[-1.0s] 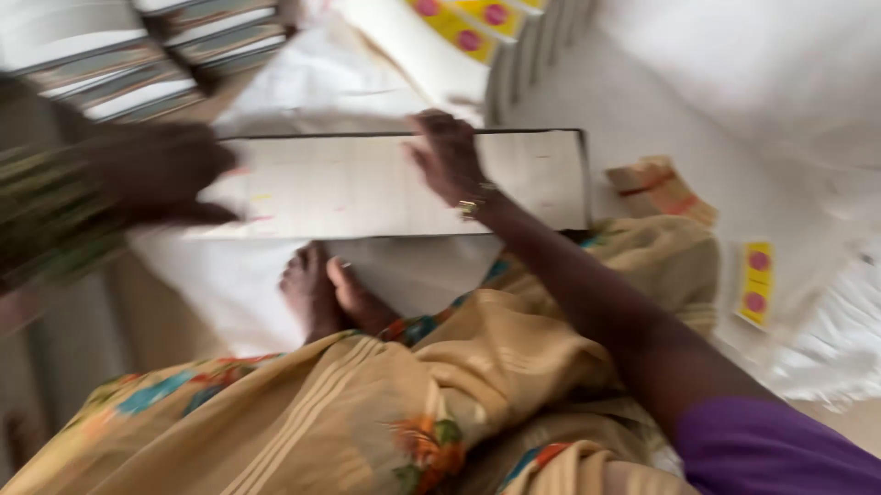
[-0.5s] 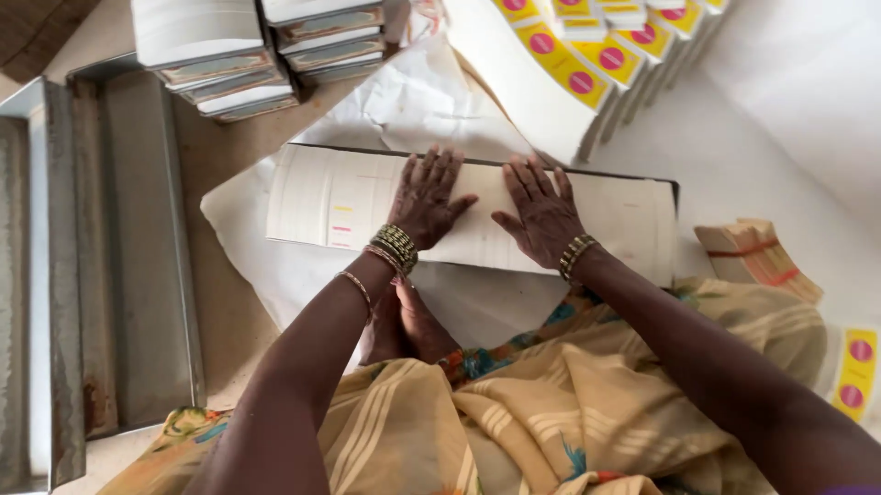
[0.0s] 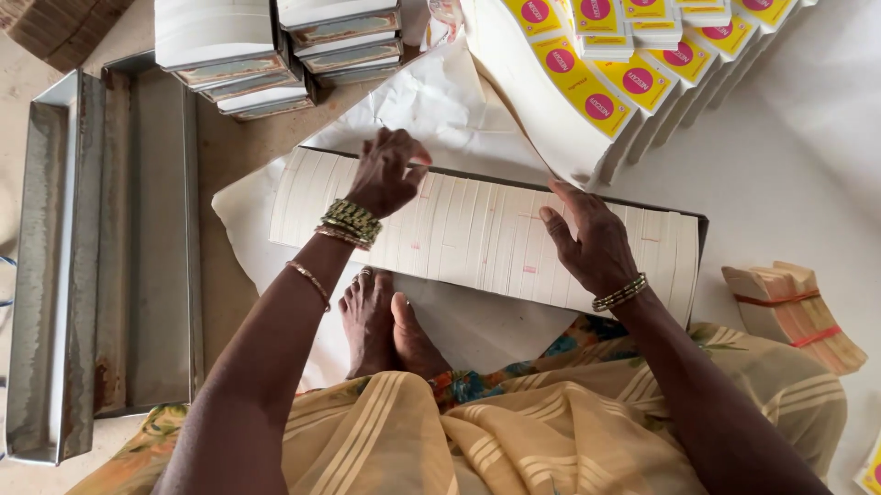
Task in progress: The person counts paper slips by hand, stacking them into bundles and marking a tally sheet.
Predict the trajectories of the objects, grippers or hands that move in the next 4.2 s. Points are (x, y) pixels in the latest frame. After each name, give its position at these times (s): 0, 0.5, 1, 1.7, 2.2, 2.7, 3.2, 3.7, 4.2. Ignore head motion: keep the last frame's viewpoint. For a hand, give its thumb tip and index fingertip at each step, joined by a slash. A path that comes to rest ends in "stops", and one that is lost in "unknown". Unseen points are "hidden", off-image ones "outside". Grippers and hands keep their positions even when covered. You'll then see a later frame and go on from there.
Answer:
left hand: (416, 167)/(420, 163) (426, 168)/(418, 167) (427, 169)/(427, 166) (423, 170)/(419, 166) (414, 173)/(415, 170) (418, 168)/(418, 166) (417, 177)/(417, 171) (416, 168)/(413, 165) (428, 182)/(419, 173)

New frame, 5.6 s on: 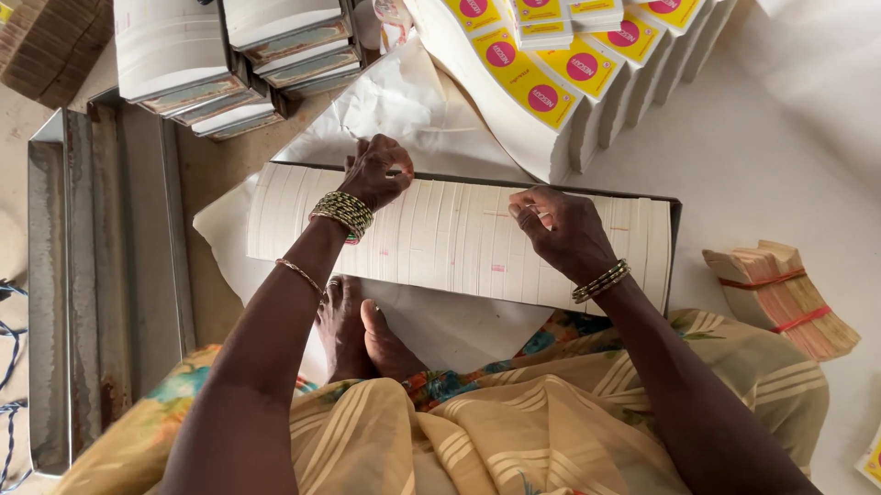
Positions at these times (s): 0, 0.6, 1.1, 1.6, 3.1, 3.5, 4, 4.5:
left hand: (407, 184)/(404, 178) (423, 192)/(414, 163) (459, 224)/(445, 175) (464, 227)/(443, 178) (537, 25)/outside (223, 224)/(217, 177) (207, 301)/(210, 274) (301, 222)/(296, 207)
right hand: (514, 206)/(514, 199) (510, 209)/(512, 202) (507, 216)/(512, 210) (513, 209)/(517, 207) (502, 210)/(501, 200) (473, 209)/(478, 204) (475, 212)/(478, 210) (487, 201)/(486, 192)

